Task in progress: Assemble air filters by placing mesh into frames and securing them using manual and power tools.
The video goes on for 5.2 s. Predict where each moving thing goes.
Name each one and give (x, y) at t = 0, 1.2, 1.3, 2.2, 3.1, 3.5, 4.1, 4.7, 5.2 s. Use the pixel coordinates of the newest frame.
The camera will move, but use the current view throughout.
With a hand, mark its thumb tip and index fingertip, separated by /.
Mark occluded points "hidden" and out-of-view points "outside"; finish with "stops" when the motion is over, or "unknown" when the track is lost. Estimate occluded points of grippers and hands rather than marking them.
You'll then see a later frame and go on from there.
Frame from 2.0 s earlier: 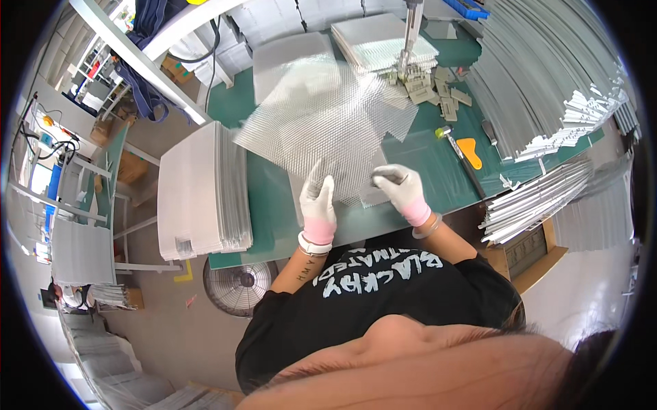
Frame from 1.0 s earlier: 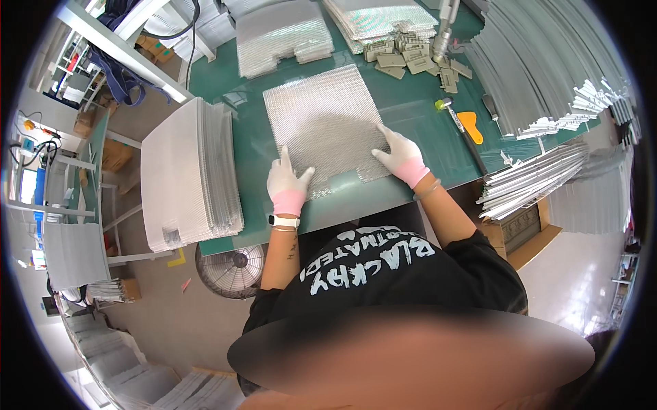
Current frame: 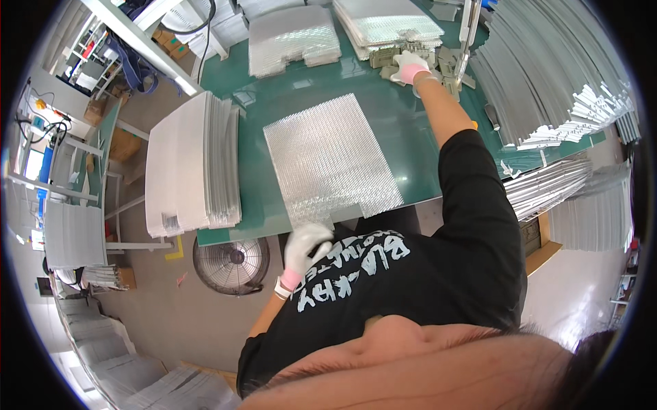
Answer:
silver mesh sheet: (331, 161) (333, 165) (332, 166) (334, 169) (346, 187) (346, 187) (346, 142) (339, 147) (339, 147)
olive plastic latch: (407, 70) (353, 227) (353, 228) (351, 228) (391, 227) (388, 230) (355, 189) (349, 187) (349, 187)
aluminum frame strip: hidden hidden hidden hidden hidden hidden hidden (480, 219) (454, 218)
left hand: (331, 241)/(328, 234) (326, 227)/(335, 227) (327, 228)/(336, 228) (344, 269)/(344, 258) (377, 220)/(378, 191) unknown
right hand: (393, 77)/(399, 63) (358, 228)/(354, 225) (358, 228)/(356, 226) (358, 230)/(350, 237) (392, 212)/(386, 213) (389, 215)/(386, 214) (421, 211)/(423, 209) (401, 235)/(402, 231) (476, 208)/(470, 209)

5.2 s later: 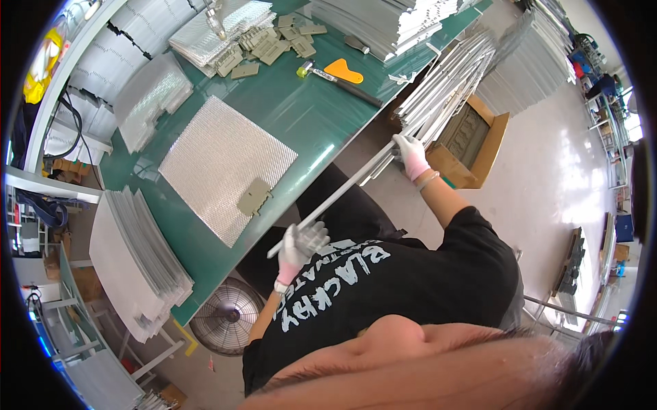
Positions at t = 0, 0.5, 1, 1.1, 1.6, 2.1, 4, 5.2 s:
silver mesh sheet: (227, 168) (227, 168) (227, 168) (227, 168) (227, 168) (229, 156) (207, 173) (87, 97)
olive plastic latch: (255, 197) (255, 197) (255, 197) (255, 197) (255, 197) (252, 191) (230, 194) (135, 169)
aluminum frame strip: (380, 157) (385, 161) (352, 232) (354, 245) (335, 207) (320, 193) (332, 189) (235, 223)
left hand: (291, 225)/(312, 220) (309, 208)/(331, 207) (172, 300)/(207, 288) (181, 287)/(218, 279) (213, 217)/(176, 214) (177, 171)/(167, 170) (198, 231)/(190, 217) (113, 204)/(104, 197)
right hand: (396, 134)/(393, 139) (415, 126)/(419, 127) (486, 67)/(479, 65) (483, 54)/(478, 63) (263, 88)/(266, 91) (251, 118)/(260, 106) (259, 149)/(253, 145) (207, 77)/(224, 78)

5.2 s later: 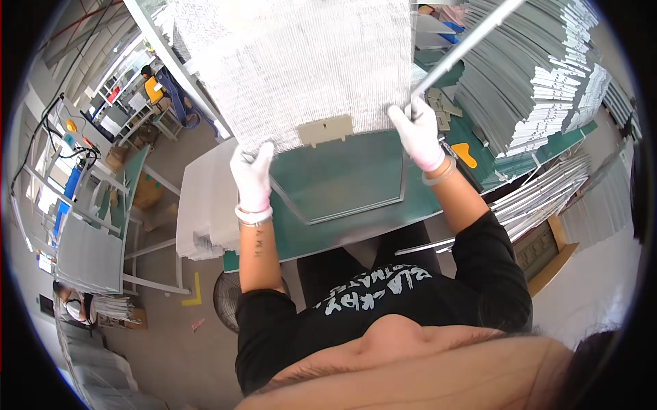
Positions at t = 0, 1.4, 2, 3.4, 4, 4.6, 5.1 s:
silver mesh sheet: (306, 64) (343, 162) (343, 183) (327, 167) (326, 164) (328, 168) (325, 156)
olive plastic latch: (324, 130) (354, 203) hidden (334, 196) (332, 198) (337, 200) (338, 197)
aluminum frame strip: (354, 212) (406, 170) (428, 143) (332, 167) (330, 163) (331, 168) (326, 156)
left hand: (269, 142)/(263, 133) (291, 189)/(285, 178) (283, 217)/(281, 214) (283, 158)/(243, 150) (266, 151)/(249, 141) (260, 160)/(250, 150) (250, 152)/(235, 141)
right hand: (389, 108)/(398, 116) (403, 152)/(399, 138) (429, 156)/(428, 145) (355, 134)/(310, 134) (349, 131)/(308, 126) (350, 134)/(310, 132) (401, 90)/(388, 75)

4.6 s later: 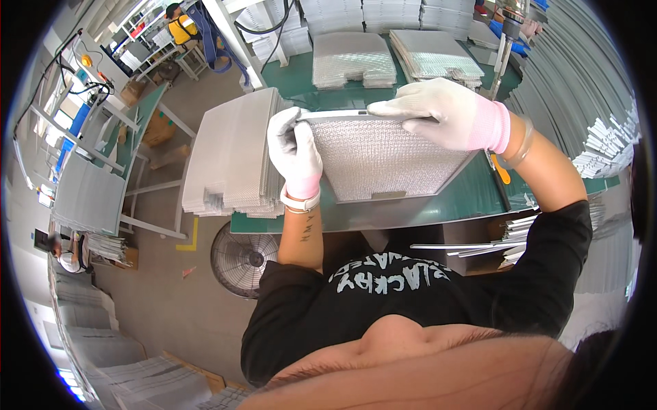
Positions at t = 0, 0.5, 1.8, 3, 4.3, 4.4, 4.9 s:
silver mesh sheet: (386, 156) (378, 137) (378, 126) (378, 128) (344, 100) (349, 112) (364, 160)
olive plastic latch: (388, 195) (383, 188) (332, 120) (335, 122) (343, 104) (344, 110) (347, 134)
aluminum frame strip: (386, 154) (378, 137) (378, 124) (378, 126) (334, 92) (340, 106) (361, 158)
mallet with yellow-green tip: (496, 176) (496, 176) (575, 129) (510, 165) stops
orange power screwdriver with gray feeder: (508, 36) (508, 36) (508, 36) (508, 36) (488, 44) (487, 47) (475, 66)
left hand: (302, 123)/(292, 109) (291, 112)/(276, 96) (456, 138)/(447, 119) (460, 134)/(451, 127) (461, 144)/(462, 135) (457, 147)/(458, 138) (460, 144)/(456, 136)
right hand: (418, 123)/(375, 109) (487, 96)/(480, 76) (549, 173)/(563, 138) (510, 55)/(526, 28) (493, 14)/(457, 1) (493, 20)/outside (495, 46)/(450, 8)

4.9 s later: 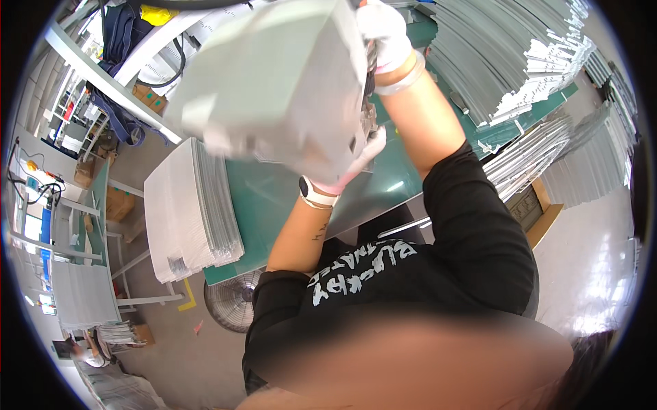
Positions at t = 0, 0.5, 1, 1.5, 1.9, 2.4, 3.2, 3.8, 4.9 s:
silver mesh sheet: (293, 179) (321, 201) (359, 218) (398, 240) (405, 244) (410, 247) (346, 203) (341, 204) (337, 188)
olive plastic latch: (268, 160) (282, 170) (345, 185) hidden hidden hidden (280, 235) (345, 248) (350, 235)
aluminum frame strip: (289, 179) (321, 201) (359, 218) (398, 229) (399, 235) (407, 238) (347, 217) (341, 204) (337, 188)
mallet with yellow-green tip: (425, 148) (425, 148) (425, 148) (425, 148) (425, 148) (425, 148) (425, 148) (424, 137) (307, 135)
orange power screwdriver with gray feeder: (298, 77) (332, 56) (324, 89) (360, 135) (358, 145) (371, 160) hidden hidden (423, 26)
left hand: (378, 130)/(371, 123) (330, 274)/(324, 272) (339, 189)/(327, 189) (385, 233)/(384, 216) (389, 239)/(389, 222) (395, 241)/(397, 220) (281, 240)/(240, 232) (340, 263)/(328, 255) (342, 244)/(346, 221)
right hand: (349, 19)/(287, 2) outside (368, 4)/outside (419, 47)/(398, 63) (418, 128)/(382, 104) (424, 150)/(372, 94) unknown

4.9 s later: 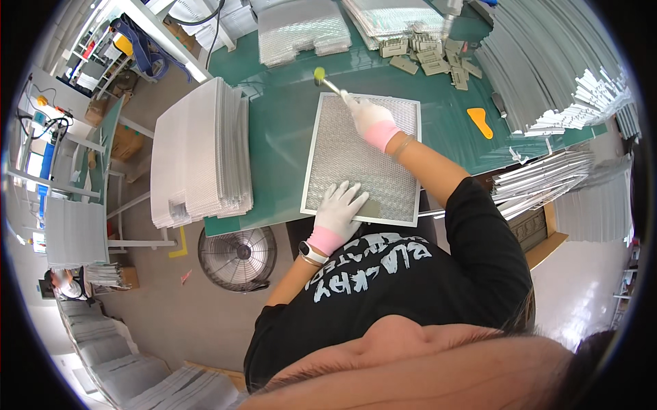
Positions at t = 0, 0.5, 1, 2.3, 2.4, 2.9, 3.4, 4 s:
silver mesh sheet: (363, 157) (365, 154) (396, 92) (398, 141) (376, 134) (337, 105) (330, 86) (332, 82)
olive plastic latch: (366, 209) (366, 206) (473, 115) (485, 136) (472, 129) (383, 95) (281, 75) (282, 72)
aluminum frame strip: (363, 157) (365, 154) (396, 92) (398, 141) (376, 134) (337, 105) (330, 86) (332, 82)
mallet with yellow-green tip: (344, 96) (442, 107) hidden hidden hidden (445, 107) (541, 107) (478, 107)
left hand: (356, 216)/(366, 193) (352, 211)/(362, 195) (345, 171)/(315, 164) (314, 173)/(306, 102) (291, 223)/(309, 107) (404, 126)/(376, 112) (418, 98)/(408, 48) (423, 90)/(411, 36)
right hand: (363, 117)/(348, 96) (447, 125)/(441, 104) (489, 156)/(490, 137) (465, 142)/(467, 121) (439, 114)/(439, 92) (437, 123)/(441, 113) (544, 178)/(542, 128) (502, 163)/(496, 120)

